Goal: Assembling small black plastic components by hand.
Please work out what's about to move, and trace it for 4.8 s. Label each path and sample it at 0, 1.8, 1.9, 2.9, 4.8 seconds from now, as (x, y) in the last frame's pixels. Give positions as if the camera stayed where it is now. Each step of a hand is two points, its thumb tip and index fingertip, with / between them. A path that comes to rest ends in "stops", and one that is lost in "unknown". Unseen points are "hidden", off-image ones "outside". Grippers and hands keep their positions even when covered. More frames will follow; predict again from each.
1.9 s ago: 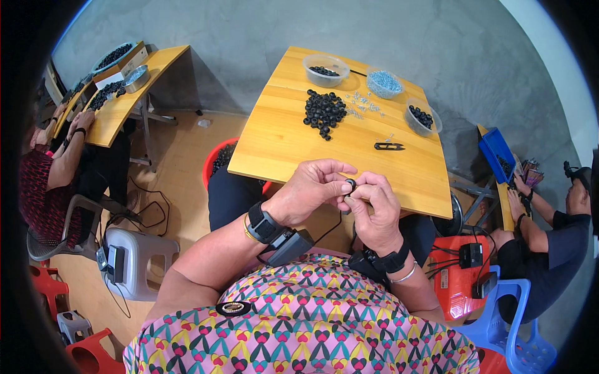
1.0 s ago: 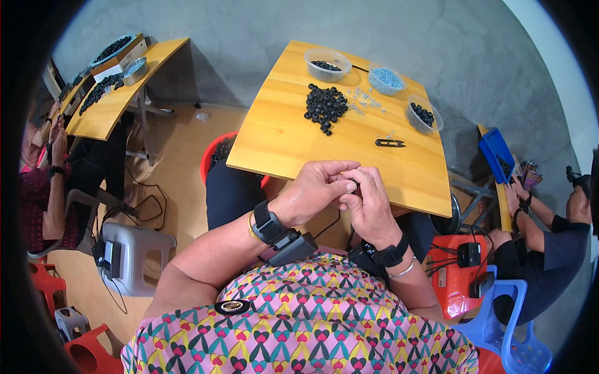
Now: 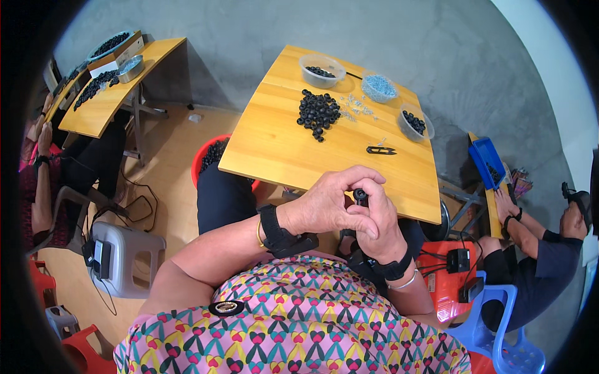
black round cord-lock assembly: (359, 195) (353, 174) (352, 174) hidden hidden
left hand: (372, 238)/(380, 181) (348, 175)/(350, 178) (345, 175)/(348, 179) (331, 161)/(340, 162) (324, 157)/(334, 163)
right hand: (350, 210)/(354, 187) (360, 174)/(359, 178) (358, 175)/(358, 176) (365, 127)/(366, 124) (351, 154)/(353, 152)

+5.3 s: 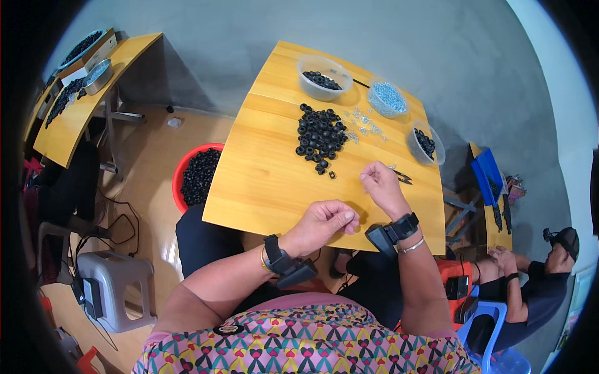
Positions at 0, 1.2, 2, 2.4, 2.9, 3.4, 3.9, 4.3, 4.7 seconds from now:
round black plastic shell: hidden (326, 164) (347, 197) (344, 199) (344, 200) (333, 195) (332, 195) (325, 189) (327, 190)
small black plastic plunger: (332, 175) (332, 175) (332, 175) (332, 175) (332, 175) (330, 176) (341, 180) (337, 154) (337, 154)
left hand: (349, 215)/(355, 222) (341, 206)/(351, 208) (344, 209)/(349, 188) (341, 207)/(347, 193) (340, 207)/(346, 196) (328, 199)/(337, 190) (326, 198)/(337, 189) (322, 189)/(329, 184) (322, 191)/(331, 187)
right hand: (361, 179)/(364, 179) (328, 168)/(332, 165) (352, 202)/(346, 204) (349, 206)/(347, 205) (350, 205)/(351, 201) (340, 177)/(342, 169) (344, 175)/(347, 173) (353, 202)/(358, 192) (347, 199)/(349, 194)

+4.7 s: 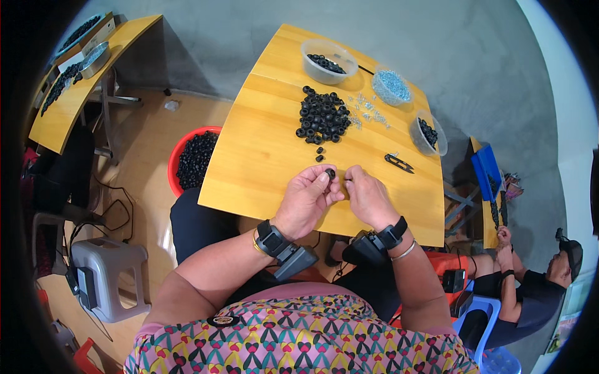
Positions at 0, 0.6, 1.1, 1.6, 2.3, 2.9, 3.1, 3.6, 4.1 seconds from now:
round black plastic shell: (329, 174) (334, 175) (339, 179) (343, 182) (341, 182) stops
left hand: (324, 175)/(334, 171) (328, 177)/(338, 174) (333, 181)/(344, 176) (335, 183)/(345, 181) (333, 185)/(343, 181) (330, 182)/(339, 174) stops
right hand: (349, 185)/(350, 179) (379, 162)/(371, 155) (362, 164)/(355, 144) (352, 168)/(347, 145) (351, 173)/(351, 153) (349, 143)/(352, 140) (357, 155)/(358, 153) (365, 177)/(361, 171) (354, 182)/(350, 173)

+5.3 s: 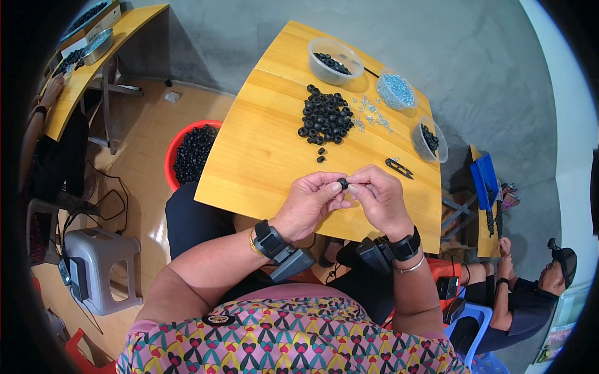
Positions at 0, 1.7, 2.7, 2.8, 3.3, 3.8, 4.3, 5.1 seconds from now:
right hand: (352, 189)/(351, 183) (353, 193)/(352, 189) (350, 194)/(354, 196) (350, 193)/(354, 195) (351, 192)/(352, 194) (349, 196)/(351, 193) (355, 190)/(353, 191) (360, 189)/(356, 190)

